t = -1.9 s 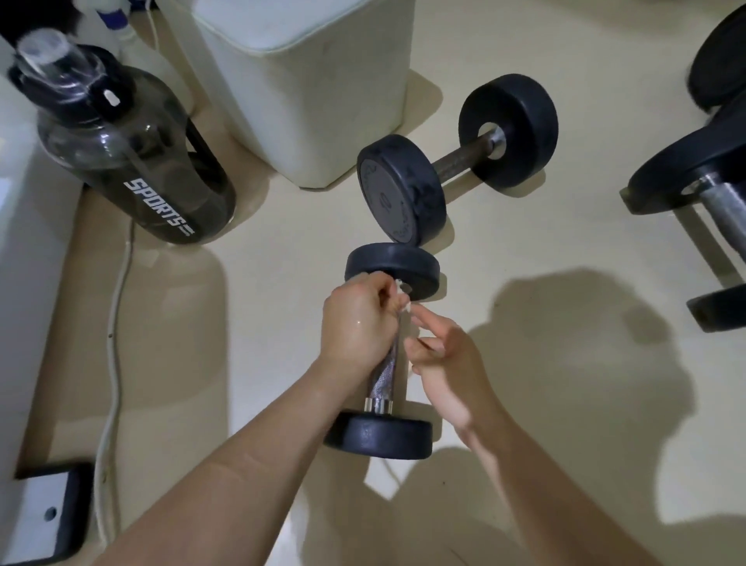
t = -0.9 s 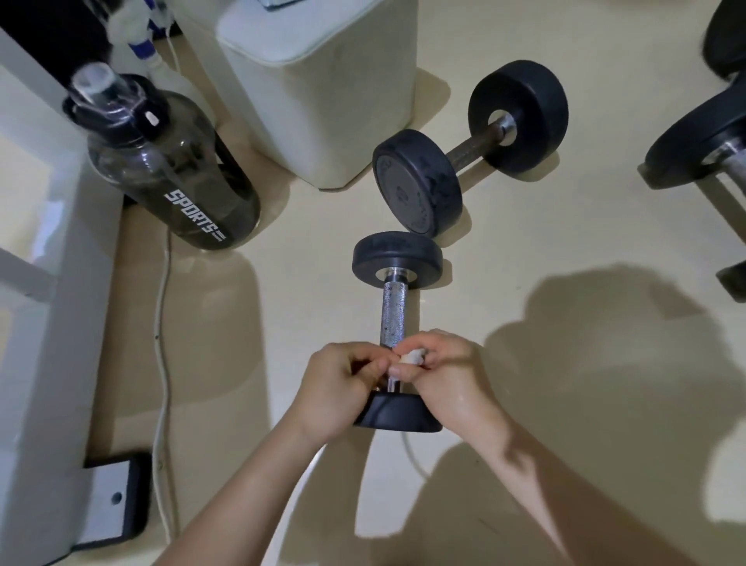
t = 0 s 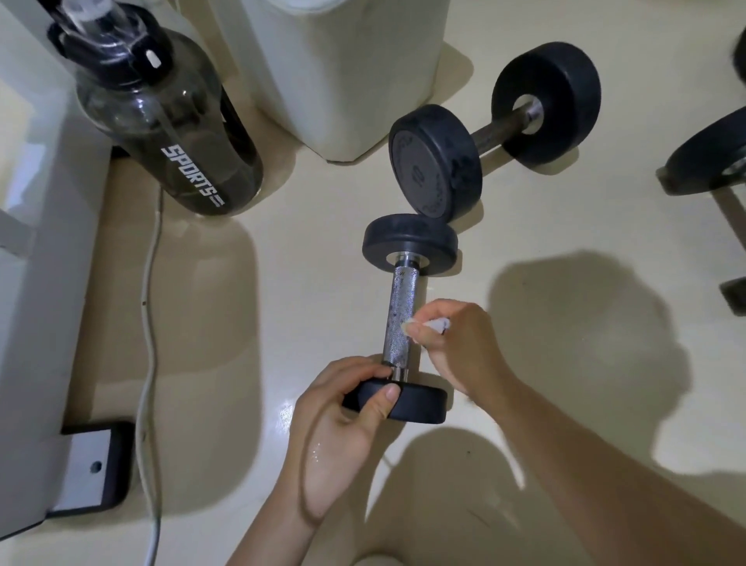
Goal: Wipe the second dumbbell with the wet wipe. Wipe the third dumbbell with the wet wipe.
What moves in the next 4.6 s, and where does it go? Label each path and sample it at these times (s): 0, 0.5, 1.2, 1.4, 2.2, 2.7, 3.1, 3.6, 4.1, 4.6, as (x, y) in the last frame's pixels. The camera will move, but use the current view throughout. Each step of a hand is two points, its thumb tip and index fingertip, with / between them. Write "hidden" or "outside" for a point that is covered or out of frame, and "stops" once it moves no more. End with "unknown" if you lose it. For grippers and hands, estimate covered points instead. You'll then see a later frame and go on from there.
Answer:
white wet wipe: (429, 327) (413, 297) (415, 334) (410, 277) (368, 338) (396, 371) (464, 247) (654, 222) outside outside
small black dumbbell with chrome handle: (401, 317) (402, 317) (422, 319) (427, 321) (392, 317) (391, 316) (389, 326) stops
left hand: (392, 390)/(395, 374) (403, 395)/(399, 370) (429, 428)/(431, 378) (433, 430)/(439, 380) (391, 410)/(389, 380) (368, 397)/(382, 374) (474, 265)/(444, 271) (646, 197)/(614, 174) outside outside
right hand: (409, 329)/(415, 333) (395, 306)/(398, 307) (422, 332)/(410, 336) (424, 289)/(415, 306) (379, 348)/(369, 353) (407, 365)/(400, 374) (484, 206)/(480, 228) (738, 240)/(713, 230) outside outside

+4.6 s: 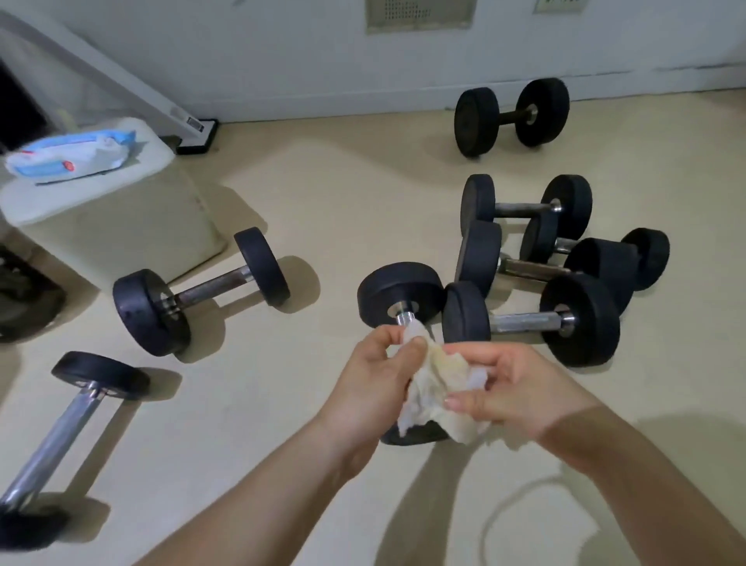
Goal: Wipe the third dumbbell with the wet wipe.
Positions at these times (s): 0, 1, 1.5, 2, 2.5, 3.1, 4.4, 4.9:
white wet wipe: (438, 386) (416, 380) (340, 334) (352, 367) (298, 338) (275, 364) (266, 434) (241, 439)
thick black dumbbell with chrome handle: (408, 344) (370, 354) (348, 362) (354, 357) (301, 364) (271, 374) (238, 420) (219, 428)
left hand: (421, 339)/(426, 346) (337, 435)/(345, 407) (302, 447)/(308, 422) (314, 483)/(332, 422) (308, 434)/(305, 395) (265, 450)/(270, 416) (286, 504)/(272, 447) (225, 475)/(215, 459)
right hand: (435, 409)/(420, 376) (417, 381)/(406, 377) (339, 327)/(348, 346) (356, 379)/(352, 375) (299, 345)/(297, 339) (272, 365)/(271, 359) (260, 430)/(266, 423) (244, 436)/(239, 438)

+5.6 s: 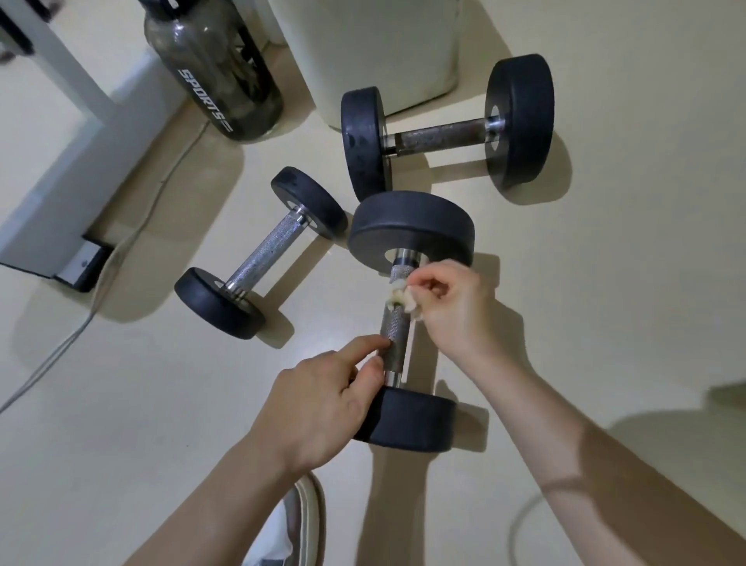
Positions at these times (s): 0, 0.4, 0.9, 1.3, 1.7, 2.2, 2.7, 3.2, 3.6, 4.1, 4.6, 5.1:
white wet wipe: (403, 298) (398, 321) (374, 332) (364, 297) (369, 304) (376, 276) (359, 335) (359, 277) (317, 311) (319, 276) (313, 315) (311, 304)
thick black dumbbell with chrome handle: (397, 321) (379, 316) (379, 316) (358, 320) (328, 319) (326, 308) (298, 308) (276, 310) (271, 307) (258, 309) (264, 307) (243, 305)
left hand: (375, 349)/(396, 332) (402, 318)/(386, 309) (365, 325)/(375, 323) (349, 335)/(331, 366) (320, 423)/(336, 365) (334, 435)/(338, 387) (304, 426)/(337, 364) (278, 426)/(309, 350) (245, 399)/(268, 357) (236, 395)/(258, 344) (228, 389)/(253, 351) (206, 368)/(234, 354)
right hand: (416, 294)/(407, 291) (401, 323)/(391, 312) (374, 328)/(366, 313) (371, 288)/(372, 289) (373, 286)/(372, 290) (384, 277)/(373, 275) (365, 334)/(350, 332) (373, 278)/(361, 280) (323, 305)/(307, 307) (330, 273)/(322, 277) (323, 310)/(313, 313) (299, 305)/(326, 312)

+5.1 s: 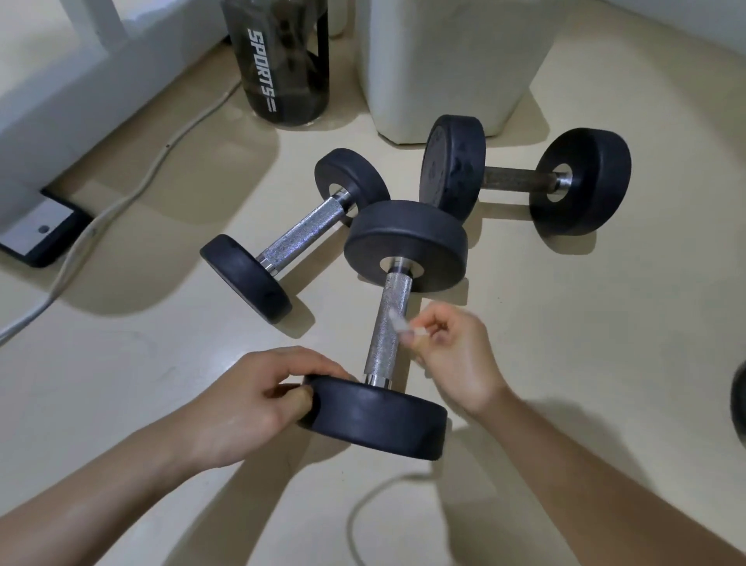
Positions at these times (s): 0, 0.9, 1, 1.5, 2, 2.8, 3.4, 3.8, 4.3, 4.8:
white wet wipe: (401, 326) (368, 286) (363, 339) (425, 330) (475, 365) (447, 369) (434, 306) (450, 332) (410, 329) (395, 331)
thick black dumbbell with chrome handle: (388, 327) (374, 322) (381, 324) (442, 339) (442, 339) (442, 339) (442, 339) (442, 339) (420, 331) (397, 326)
left hand: (306, 394)/(361, 381) (292, 395)/(351, 380) (313, 394)/(364, 376) (443, 344)/(430, 326) (458, 369)/(454, 365) (424, 364)/(424, 367) (415, 304)/(421, 311) (426, 322)/(432, 326) (422, 426)/(422, 395) (364, 401)/(388, 381)
right hand: (392, 326)/(412, 336) (375, 283)/(373, 288) (363, 331)/(359, 335) (431, 345)/(425, 317) (486, 386)/(467, 392) (460, 379)/(461, 361) (458, 370)/(469, 351) (432, 340)/(438, 307) (406, 325)/(397, 321) (396, 316)/(388, 312)

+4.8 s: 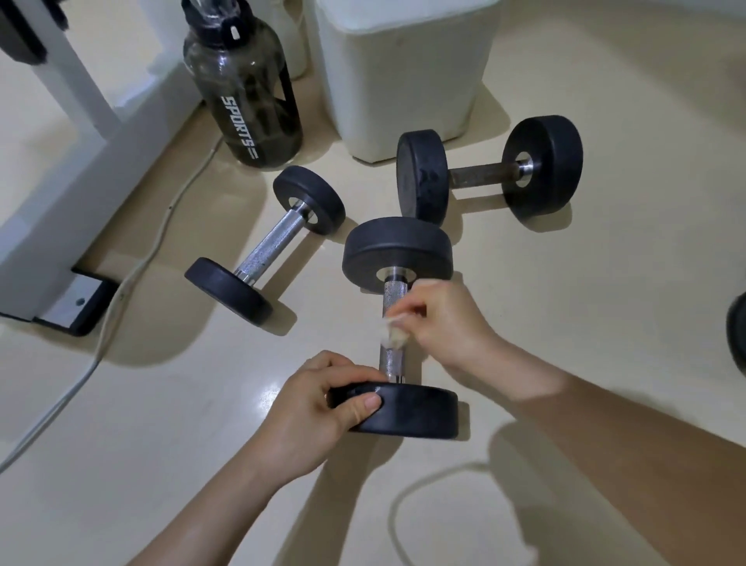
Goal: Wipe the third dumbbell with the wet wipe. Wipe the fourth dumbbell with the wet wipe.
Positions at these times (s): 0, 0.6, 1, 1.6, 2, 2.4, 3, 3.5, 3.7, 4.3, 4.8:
white wet wipe: (395, 331) (347, 354) (335, 348) (318, 298) (292, 274) (409, 192) outside outside outside outside outside
thick black dumbbell with chrome handle: (394, 327) (348, 323) (335, 323) (304, 320) (304, 323) (304, 323) (304, 323) hidden hidden hidden hidden
medium black dumbbell with chrome handle: (738, 334) (738, 334) (738, 334) (738, 334) (738, 334) (738, 334) (738, 334) (738, 334) (738, 334) (738, 334) outside
left hand: (376, 396)/(393, 375) (281, 414)/(317, 390) (252, 418)/(273, 393) (218, 389)/(218, 384) (224, 337)/(230, 337) (365, 174)/(379, 182) outside outside outside outside outside
right hand: (394, 318)/(386, 316) (348, 359)/(343, 361) (340, 359)/(336, 358) (323, 298)/(323, 300) (297, 278)/(290, 277) (443, 175)/(453, 172) outside outside outside outside outside

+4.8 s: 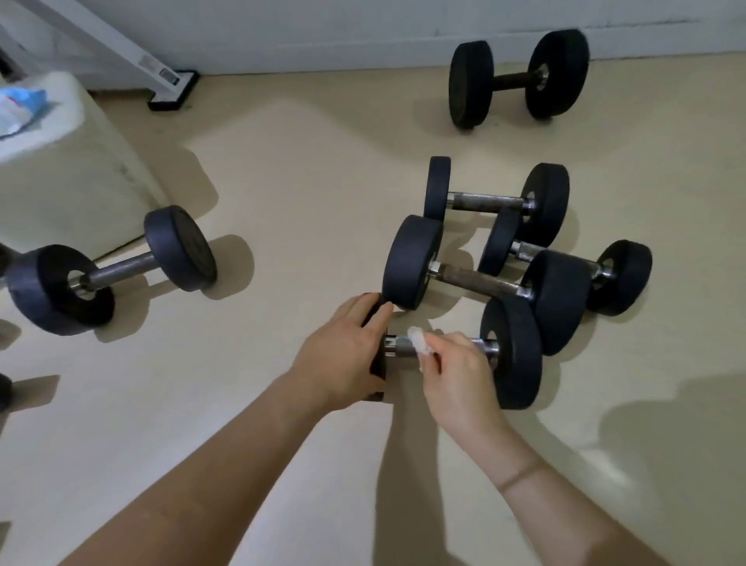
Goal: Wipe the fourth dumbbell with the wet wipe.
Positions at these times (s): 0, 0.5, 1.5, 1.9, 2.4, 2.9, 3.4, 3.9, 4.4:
white wet wipe: (420, 341) (410, 345) (430, 382) (463, 409) (432, 415) (398, 437) (403, 431) (416, 449) (437, 426)
medium black dumbbell with chrome handle: (438, 348) (441, 357) (450, 380) (443, 388) (444, 420) (445, 445) (447, 436) (446, 446) (447, 425)
left hand: (381, 383)/(389, 301) (380, 400)/(392, 317) (385, 388)/(387, 324) (378, 414)/(384, 321) (379, 464)/(385, 369) (363, 509)/(384, 420) (366, 504)/(377, 403) (362, 532)/(377, 420) (378, 466)/(385, 362)
right hand: (428, 346)/(421, 341) (419, 390)/(412, 375) (433, 390)/(430, 380) (464, 415)/(466, 417) (439, 432)/(431, 418) (401, 466)/(396, 457) (422, 452)/(413, 440) (430, 473)/(417, 458) (462, 444)/(448, 428)

